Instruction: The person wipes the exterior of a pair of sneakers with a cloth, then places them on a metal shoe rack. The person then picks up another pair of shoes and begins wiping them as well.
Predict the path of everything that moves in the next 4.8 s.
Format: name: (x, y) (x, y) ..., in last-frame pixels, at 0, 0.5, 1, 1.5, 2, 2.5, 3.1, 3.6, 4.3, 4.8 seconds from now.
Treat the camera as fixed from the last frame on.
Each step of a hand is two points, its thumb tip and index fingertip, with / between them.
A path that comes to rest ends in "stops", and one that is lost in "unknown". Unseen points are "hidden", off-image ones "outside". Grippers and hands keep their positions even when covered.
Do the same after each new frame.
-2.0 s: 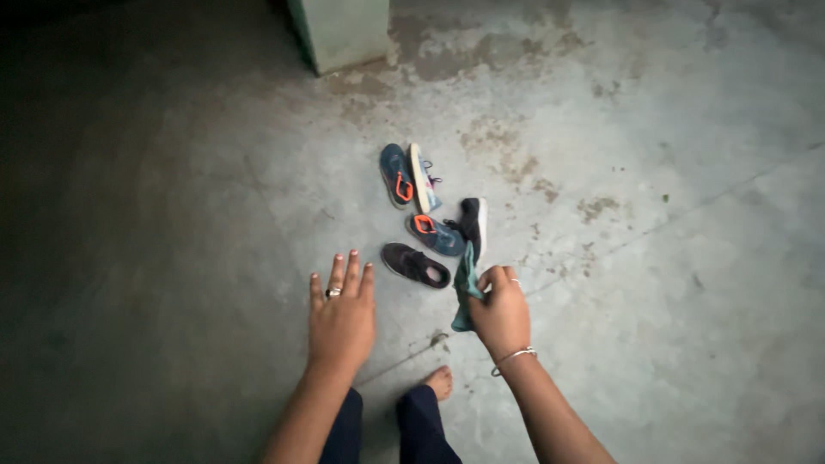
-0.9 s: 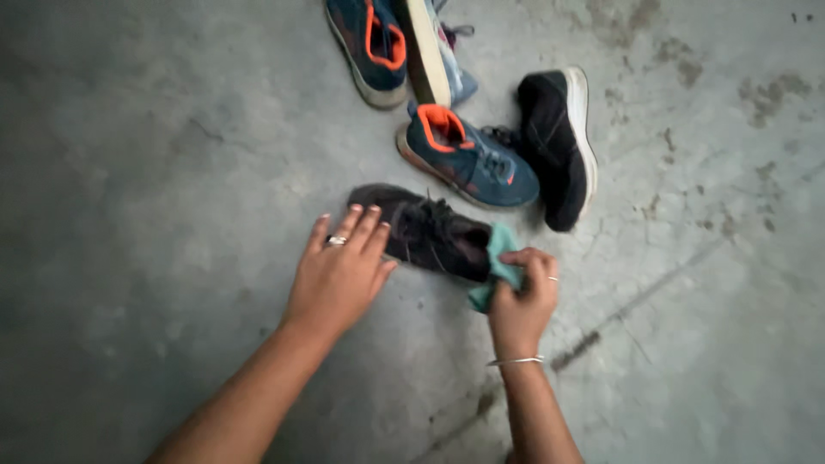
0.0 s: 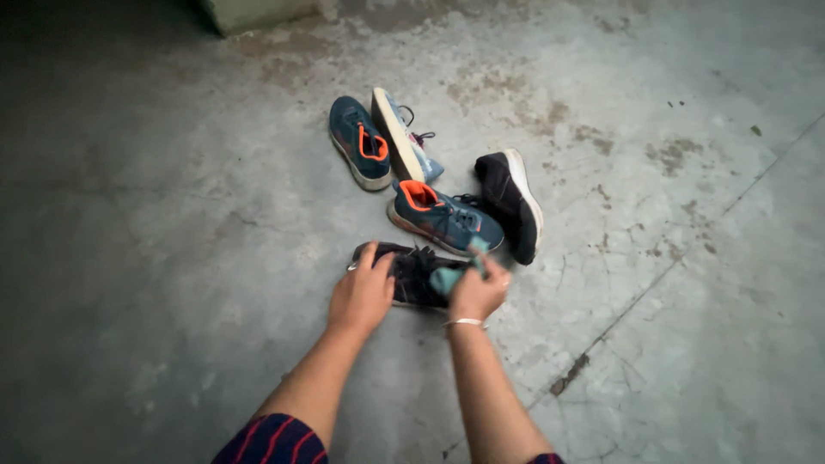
black sneaker with white sole: (418, 277) (425, 291) (364, 266) (360, 258) (336, 276) (281, 354) (252, 391) (226, 414) (254, 413) (269, 415)
teal cloth: (458, 271) (506, 299) (428, 298) (446, 258) (428, 231) (353, 267) (329, 312) (297, 325) (342, 319) (384, 291)
left hand: (391, 282)/(387, 257) (374, 283)/(357, 267) (330, 247)/(319, 252) (402, 315)/(340, 290) (331, 326)/(314, 283) (275, 364)/(269, 331) (272, 377)/(271, 341) (260, 378)/(239, 337) (263, 378)/(263, 337) (268, 382)/(268, 339)
right hand: (475, 271)/(481, 253) (518, 285)/(518, 281) (424, 283)/(426, 288) (451, 246)/(449, 242) (437, 235)/(430, 217) (379, 281)/(353, 256) (337, 342)/(314, 320) (294, 354)/(279, 336) (345, 347)/(329, 322) (394, 293)/(393, 274)

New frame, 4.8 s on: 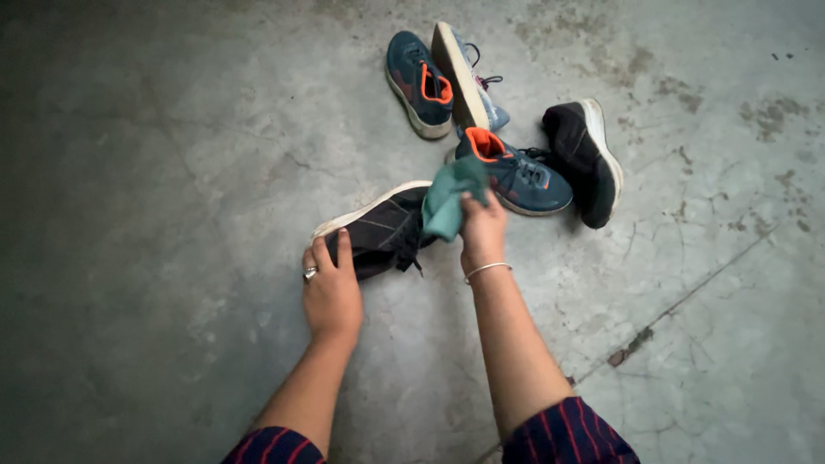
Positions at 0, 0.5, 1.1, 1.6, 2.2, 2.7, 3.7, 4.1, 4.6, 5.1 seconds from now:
black sneaker with white sole: (387, 229) (406, 221) (406, 221) (406, 221) (406, 221) (430, 245) (420, 256) (415, 253) (403, 247) (403, 248)
teal cloth: (452, 196) (438, 197) (423, 200) (419, 205) (424, 216) (457, 222) (420, 197) (416, 215) (451, 193) (431, 227)
left hand: (340, 273)/(341, 231) (408, 218)/(381, 197) (401, 204)/(403, 203) (392, 185)/(391, 178) (395, 211)/(377, 204) (382, 273)/(335, 243) (361, 285)/(327, 237) stops
right hand: (463, 197)/(462, 179) (467, 195)/(440, 186) (453, 184)/(425, 189) (448, 187)/(407, 187) (432, 216)/(436, 209) (472, 221)/(463, 216) (435, 203)/(426, 190) (429, 222)/(422, 213) (455, 202)/(459, 189) (436, 218)/(437, 217)

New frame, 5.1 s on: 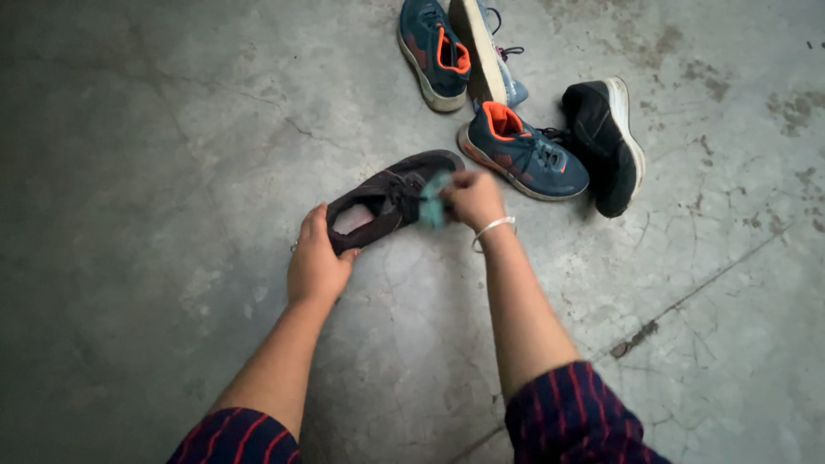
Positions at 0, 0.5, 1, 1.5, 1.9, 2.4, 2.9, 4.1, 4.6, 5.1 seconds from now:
black sneaker with white sole: (392, 201) (389, 197) (373, 195) (370, 202) (362, 196) (367, 196) (368, 200) (372, 197) (371, 201) (367, 204)
teal cloth: (436, 200) (423, 222) (437, 194) (401, 239) (395, 227) (406, 218) (402, 227) (392, 242) (403, 231) (414, 225)
left hand: (356, 251)/(320, 203) (356, 252)/(321, 206) (358, 253)/(323, 209) (363, 257)/(325, 212) (363, 255)/(324, 213) (369, 258)/(330, 216) stops
right hand: (441, 190)/(442, 189) (432, 217)/(431, 212) (446, 192)/(447, 193) (420, 235)/(414, 236) (404, 229)/(403, 224) (412, 218)/(410, 218) (411, 227)/(406, 222) (402, 240)/(402, 244) (412, 225)/(412, 225) (421, 218)/(418, 217)

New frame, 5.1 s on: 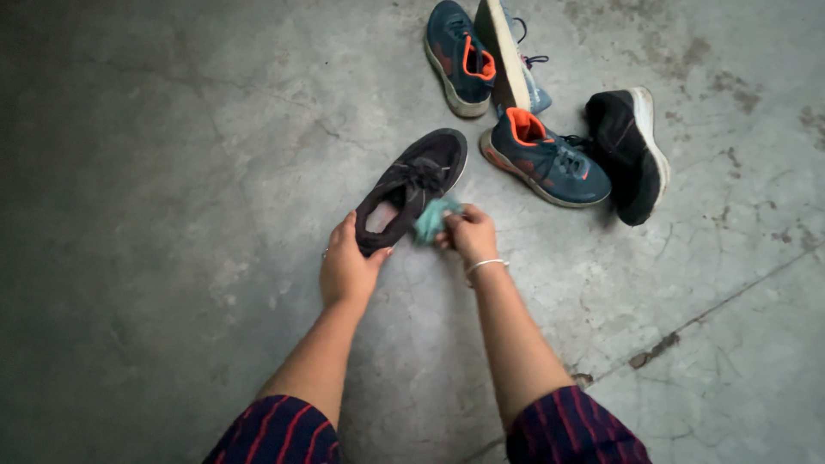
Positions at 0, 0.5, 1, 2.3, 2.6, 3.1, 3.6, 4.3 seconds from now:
black sneaker with white sole: (411, 189) (410, 189) (409, 188) (408, 184) (409, 183) (410, 184) (409, 181) (399, 174)
teal cloth: (436, 219) (427, 220) (425, 218) (424, 205) (424, 207) (427, 206) (430, 204) (421, 201)
right hand: (443, 212)/(440, 212) (435, 214)/(433, 216) (432, 216)/(430, 215) (428, 203)/(428, 203) (432, 207)/(428, 204) (436, 201)/(435, 206) (437, 204)/(437, 207) (424, 199)/(429, 203)

